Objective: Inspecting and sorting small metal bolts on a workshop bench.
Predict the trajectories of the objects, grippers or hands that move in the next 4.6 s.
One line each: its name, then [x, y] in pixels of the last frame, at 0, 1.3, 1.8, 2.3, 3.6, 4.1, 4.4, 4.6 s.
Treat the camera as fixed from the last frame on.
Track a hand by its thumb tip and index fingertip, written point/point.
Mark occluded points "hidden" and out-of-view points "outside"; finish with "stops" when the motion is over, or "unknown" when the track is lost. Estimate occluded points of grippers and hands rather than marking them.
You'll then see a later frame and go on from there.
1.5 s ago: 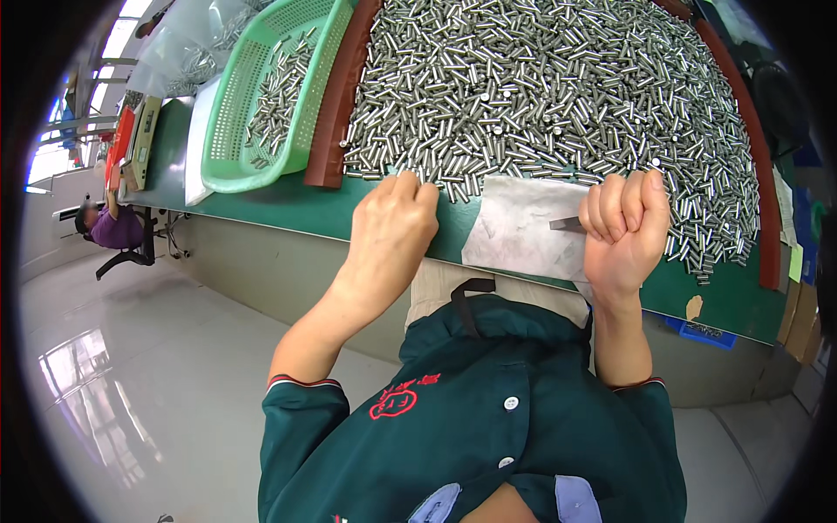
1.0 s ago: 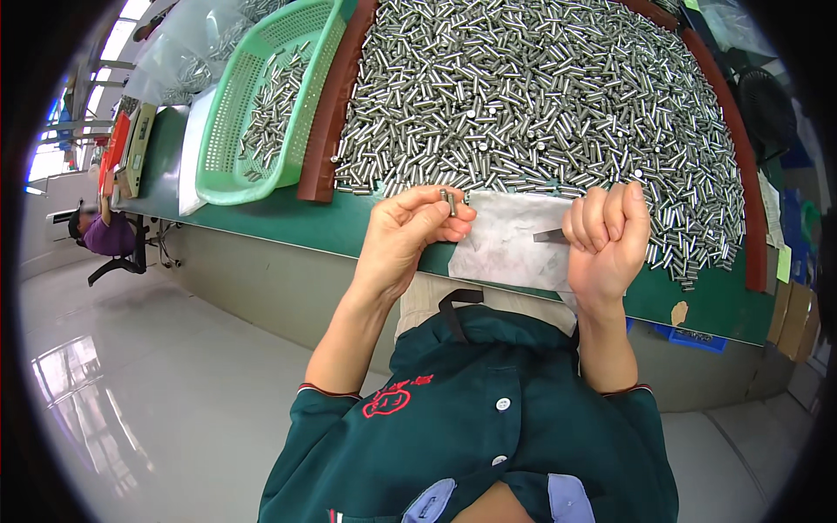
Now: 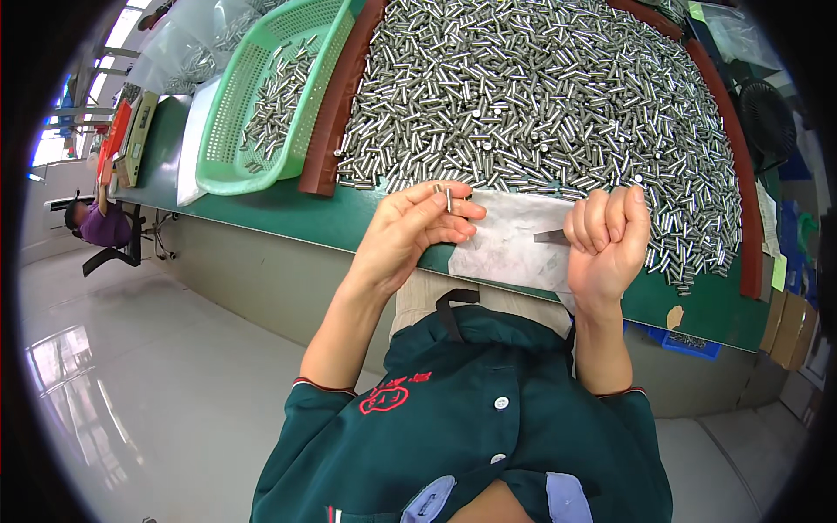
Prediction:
small steel bolt: hidden hidden hidden [433, 198] [519, 236] stops
left hand: [440, 194]/[464, 193] [445, 216]/[425, 208] [432, 205]/[426, 210] [423, 201]/[433, 195] [503, 242]/[501, 238] stops

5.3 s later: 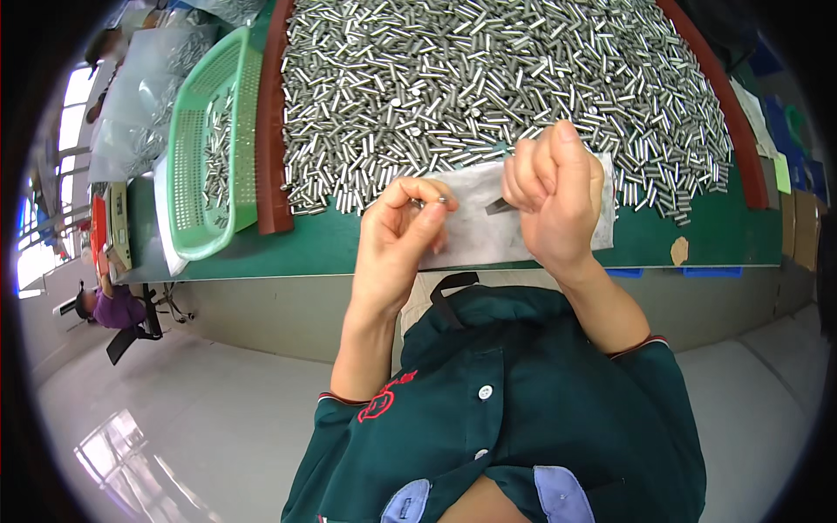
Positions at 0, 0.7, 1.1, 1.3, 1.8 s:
left hand: [437, 205]/[436, 203] [388, 214]/[391, 202] [398, 212]/[391, 207] [400, 214]/[391, 208] [399, 215]/[388, 216]

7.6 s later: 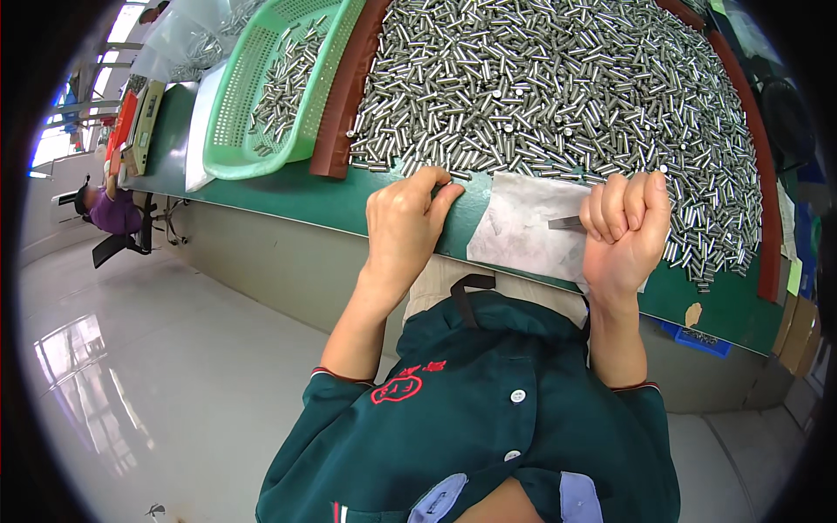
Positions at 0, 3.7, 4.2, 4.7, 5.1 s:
left hand: [452, 189]/[440, 183] [203, 94]/[202, 75] [439, 206]/[465, 183] [416, 209]/[433, 191] [273, 255]/[261, 255]

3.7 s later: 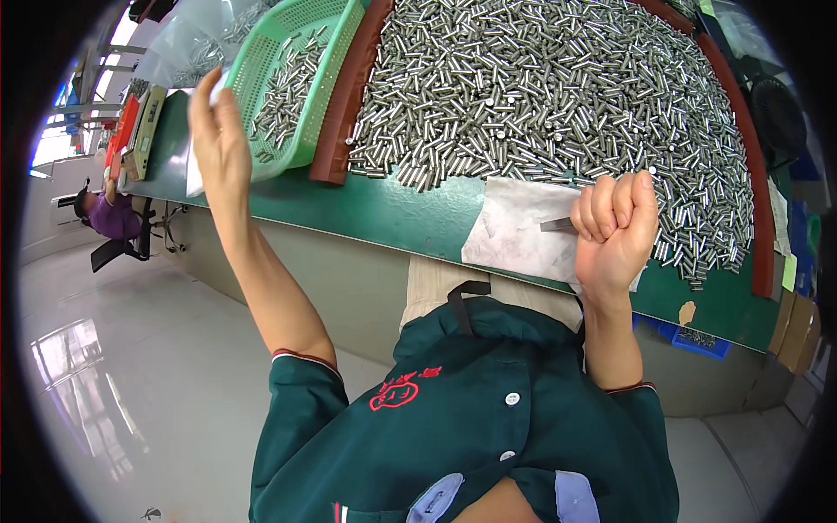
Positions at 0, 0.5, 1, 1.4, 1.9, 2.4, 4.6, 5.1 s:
left hand: [213, 96]/[211, 78] [436, 210]/[461, 188] [414, 213]/[430, 195] [274, 258]/[262, 257] [321, 241]/[317, 231] [438, 212]/[463, 188] [419, 186]/[428, 174] [423, 196]/[409, 195]

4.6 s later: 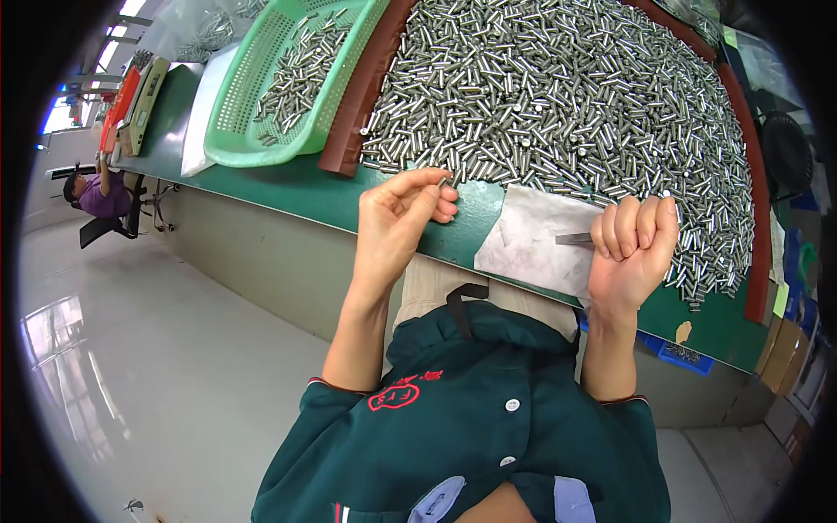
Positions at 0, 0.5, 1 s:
left hand: [434, 188]/[444, 176] [437, 198]/[422, 196] [434, 188]/[435, 179]

